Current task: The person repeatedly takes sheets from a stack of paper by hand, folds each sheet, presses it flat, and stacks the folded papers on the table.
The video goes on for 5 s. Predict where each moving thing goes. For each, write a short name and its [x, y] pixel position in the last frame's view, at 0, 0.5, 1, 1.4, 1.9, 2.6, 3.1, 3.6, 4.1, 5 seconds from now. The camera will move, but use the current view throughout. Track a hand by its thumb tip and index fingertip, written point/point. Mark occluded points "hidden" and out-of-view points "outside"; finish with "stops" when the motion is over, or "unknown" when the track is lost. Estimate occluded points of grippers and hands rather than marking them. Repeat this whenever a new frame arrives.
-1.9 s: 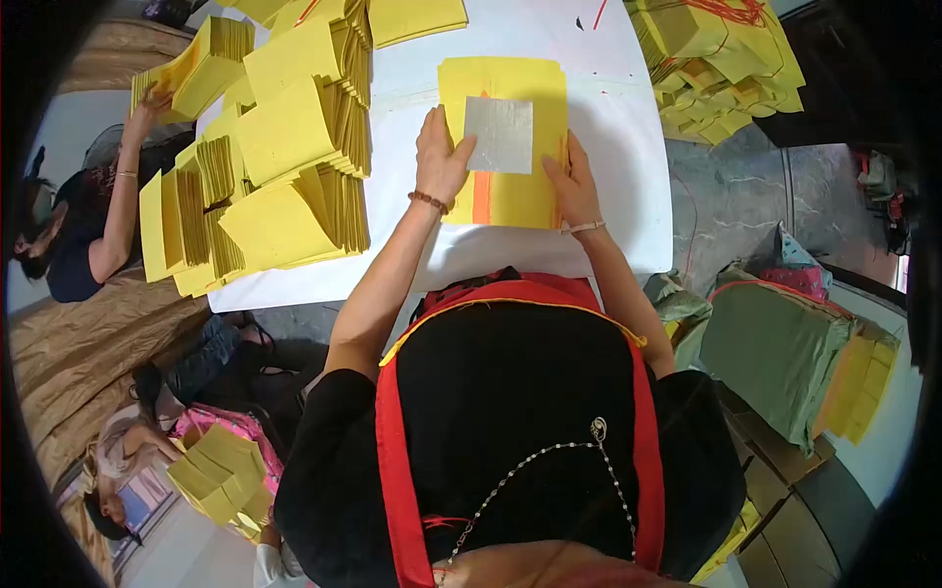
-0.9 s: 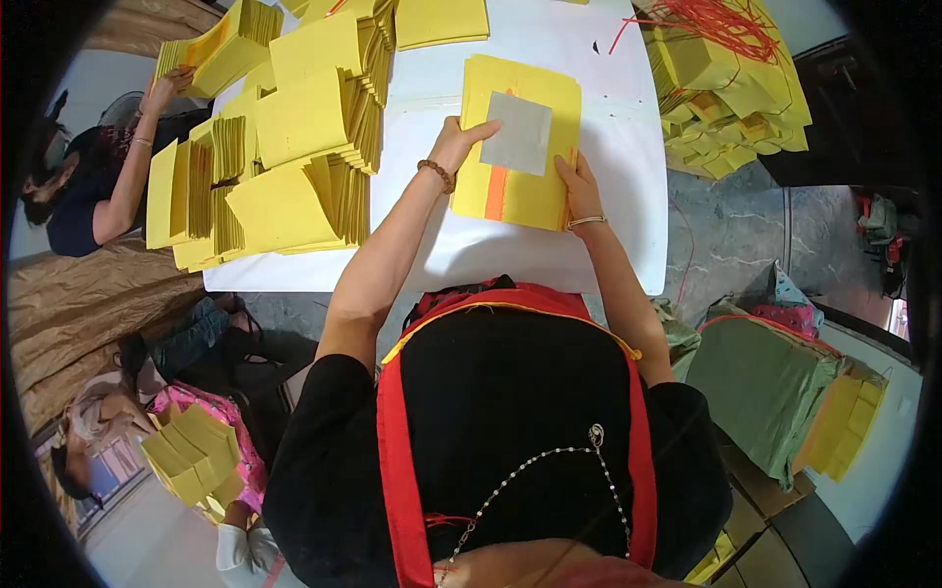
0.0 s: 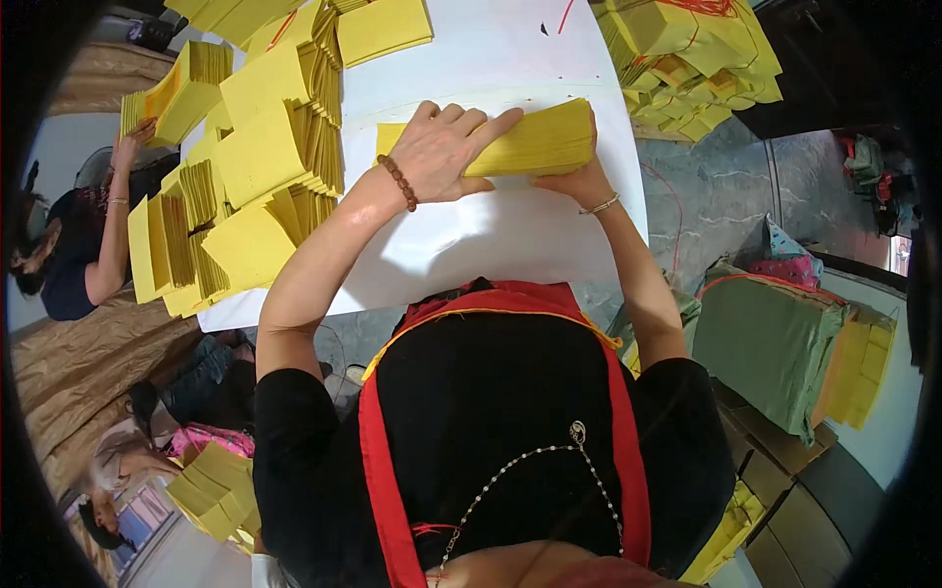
thick stack of yellow paper with silver foil squares: [497, 144] [488, 156] [484, 148] [493, 151] [488, 139] [471, 165] [476, 164] [478, 169] [476, 167] [468, 155]
left hand: [478, 179]/[507, 112] [337, 151]/[374, 108] [423, 204]/[378, 129] [446, 198]/[389, 128] [443, 189]/[411, 148] [432, 211]/[440, 208] [439, 210]/[452, 206] [429, 193]/[410, 174] [437, 190]/[422, 166] [424, 182]/[420, 166]
right hand: [532, 186]/[581, 104] [536, 187]/[555, 128] [542, 170]/[561, 125] [542, 189]/[571, 122] [537, 166]/[558, 110] [485, 114]/[490, 97] [499, 107]/[495, 101] [496, 116]/[486, 103] [548, 174]/[532, 176] [480, 175]/[509, 155]

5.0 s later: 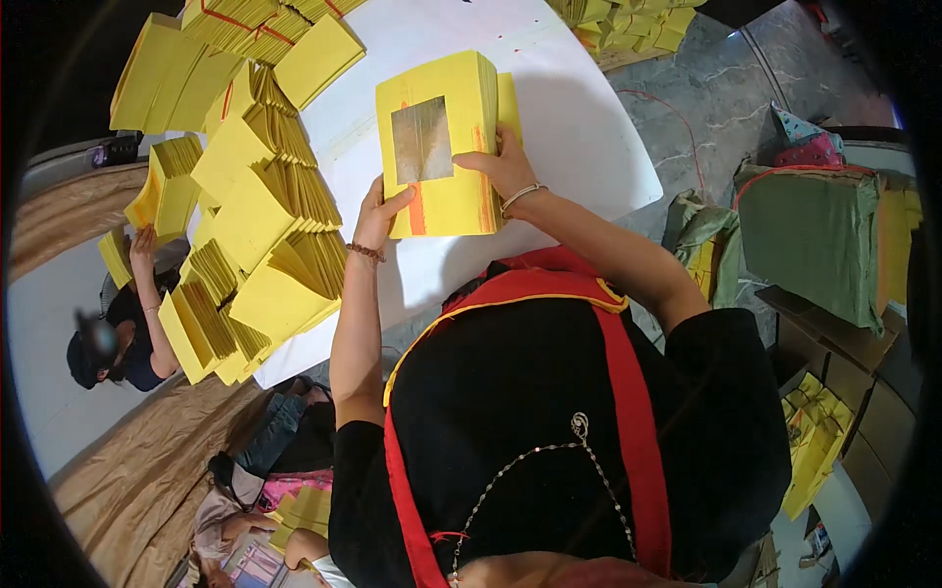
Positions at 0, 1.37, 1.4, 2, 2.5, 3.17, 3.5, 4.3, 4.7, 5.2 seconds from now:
thick stack of yellow paper with silver foil squares: [439, 146] [466, 141] [467, 141] [466, 139] [460, 142] stops
left hand: [409, 186]/[403, 171] [434, 159]/[428, 151] [434, 159]/[428, 151] [442, 156]/[429, 149] [445, 163]/[414, 159] [447, 178]/[404, 153] [482, 221]/[463, 179] [452, 189]/[453, 197] stops
right hand: [456, 160]/[481, 130] [495, 147]/[501, 131] [495, 147]/[501, 132] [506, 111]/[504, 116] [492, 102]/[488, 104] [518, 119]/[527, 95] [531, 133]/[527, 119] [531, 153]/[525, 131] [548, 130]/[528, 125] [544, 136]/[531, 121]

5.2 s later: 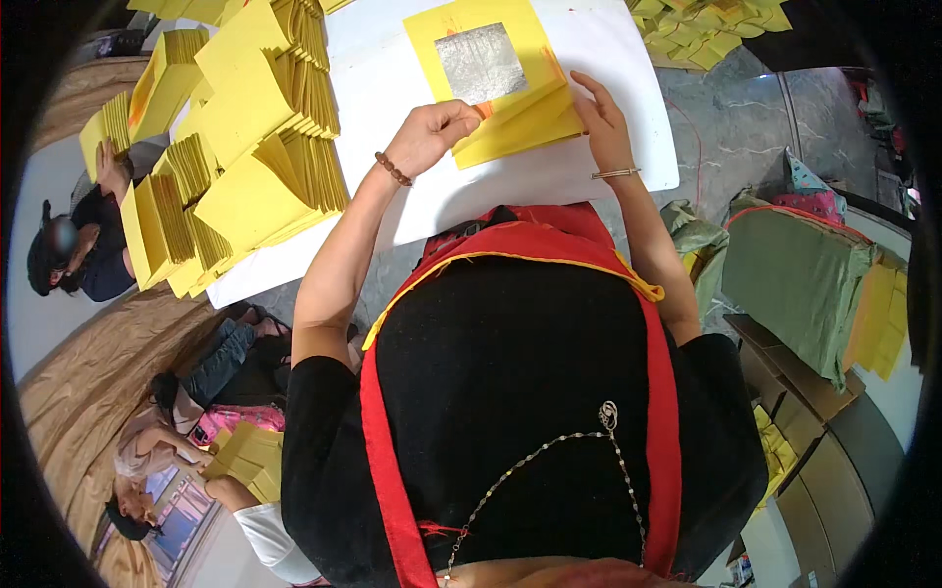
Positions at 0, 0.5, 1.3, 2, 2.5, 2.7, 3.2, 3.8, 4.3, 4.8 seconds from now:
left hand: [473, 123]/[474, 130] [478, 123]/[485, 92] [498, 160]/[516, 108] [481, 130]/[494, 91] [476, 113]/[482, 105] [477, 108]/[481, 109] [477, 112]/[483, 112] [473, 111]/[481, 111] [479, 117]/[484, 115] [471, 95]/[473, 86]
right hand: [582, 93]/[570, 76] [580, 82]/[573, 64] [585, 94]/[579, 79] [584, 95]/[577, 77] [561, 91]/[558, 69] [561, 91]/[558, 69] [574, 77]/[557, 70] stops

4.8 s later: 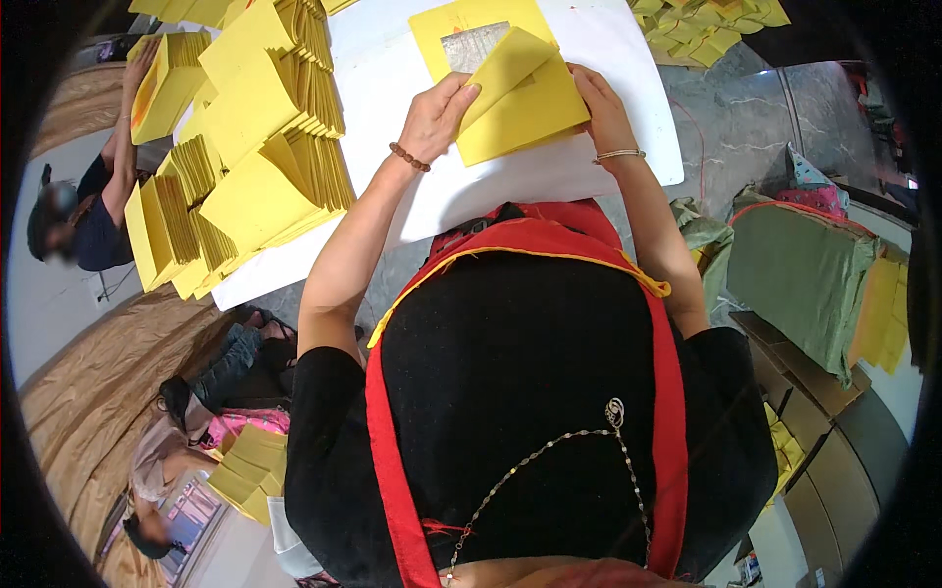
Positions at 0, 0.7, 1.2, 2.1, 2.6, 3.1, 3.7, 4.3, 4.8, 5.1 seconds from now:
thin bunch of yellow foil-printed sheets: [493, 71] [495, 70] [494, 65] [484, 69] [502, 42] [522, 78] [514, 77] [504, 75] stops
left hand: [475, 93]/[477, 84] [494, 128]/[496, 117] [488, 104]/[485, 76] [406, 79]/[401, 58] [385, 61]/[365, 25] [476, 120]/[500, 95] [469, 118]/[474, 106] [456, 101]/[455, 96] [455, 98]/[430, 78] [456, 100]/[431, 67]
right hand: [580, 73]/[561, 69] [575, 72]/[561, 67] [543, 75]/[537, 57] [557, 87]/[550, 64] [574, 46]/[571, 39] [565, 147]/[571, 109] [565, 107]/[562, 98] [558, 75]/[565, 78] [562, 76]/[568, 70] [559, 77]/[557, 70]

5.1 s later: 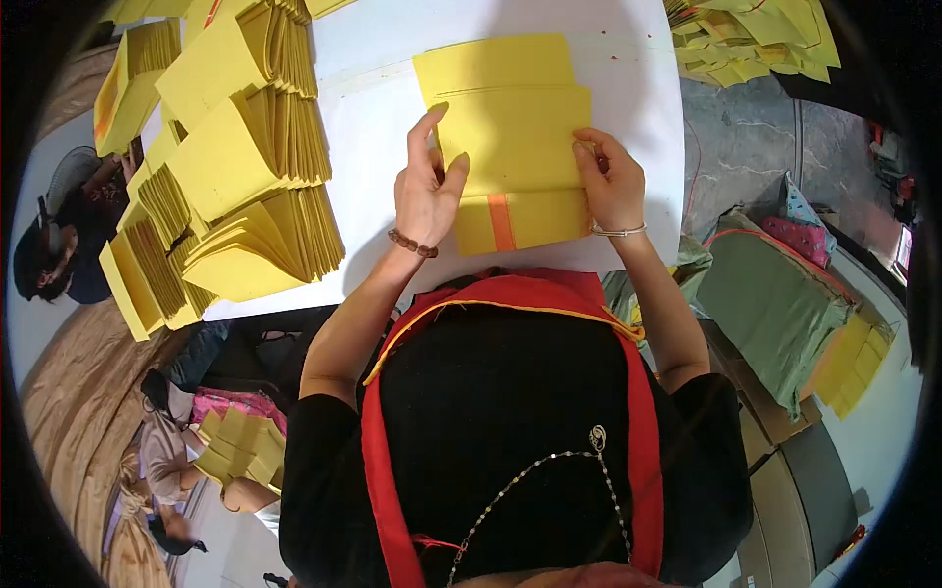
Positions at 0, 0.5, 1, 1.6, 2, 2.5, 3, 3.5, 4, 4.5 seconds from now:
thin bunch of yellow foil-printed sheets: [514, 140] [512, 138] [513, 140] [513, 141] [509, 141] [515, 135] [514, 133] [514, 128] [492, 58] outside
left hand: [459, 162]/[435, 116] [494, 164]/[498, 125] [534, 229]/[541, 176] [495, 175]/[467, 120] [506, 180]/[496, 125] [507, 180]/[500, 130] [507, 177]/[499, 127] [510, 169]/[501, 121] [417, 106]/[381, 72] outside
right hand: [579, 150]/[578, 137] [564, 150]/[580, 133] [505, 196]/[502, 141] [511, 183]/[513, 130] [516, 166]/[533, 112] [566, 165]/[613, 123] [579, 169]/[605, 171] [567, 146]/[563, 134] [561, 82]/[550, 67] outside

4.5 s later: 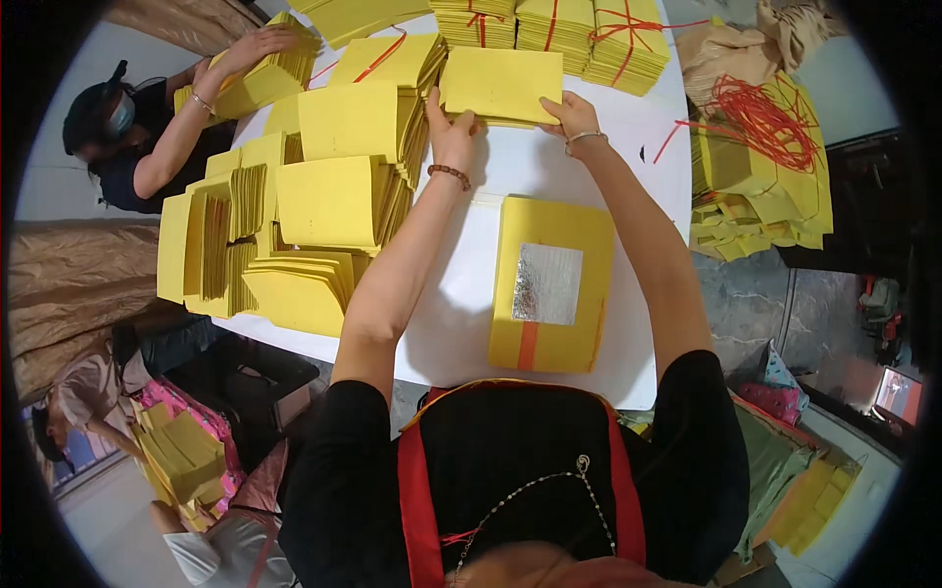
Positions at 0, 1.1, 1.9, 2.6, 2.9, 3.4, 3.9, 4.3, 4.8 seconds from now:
thin bunch of yellow foil-printed sheets: [500, 84] [486, 94] [482, 96] hidden hidden hidden hidden hidden hidden
left hand: [467, 109]/[434, 90] [495, 133]/[487, 105] [514, 142]/[498, 106] [524, 324]/[541, 301] [511, 356]/[522, 337] [514, 333]/[511, 328] [518, 323]/[509, 325] [511, 323]/[507, 322] [519, 343]/[519, 333]
right hand: [539, 98]/[541, 95] [508, 116]/[503, 89] [578, 142]/[575, 119] [599, 326]/[606, 307] [585, 335]/[585, 323] [581, 344]/[583, 318] [580, 341]/[587, 312] [581, 339]/[588, 311] [587, 329]/[588, 307]

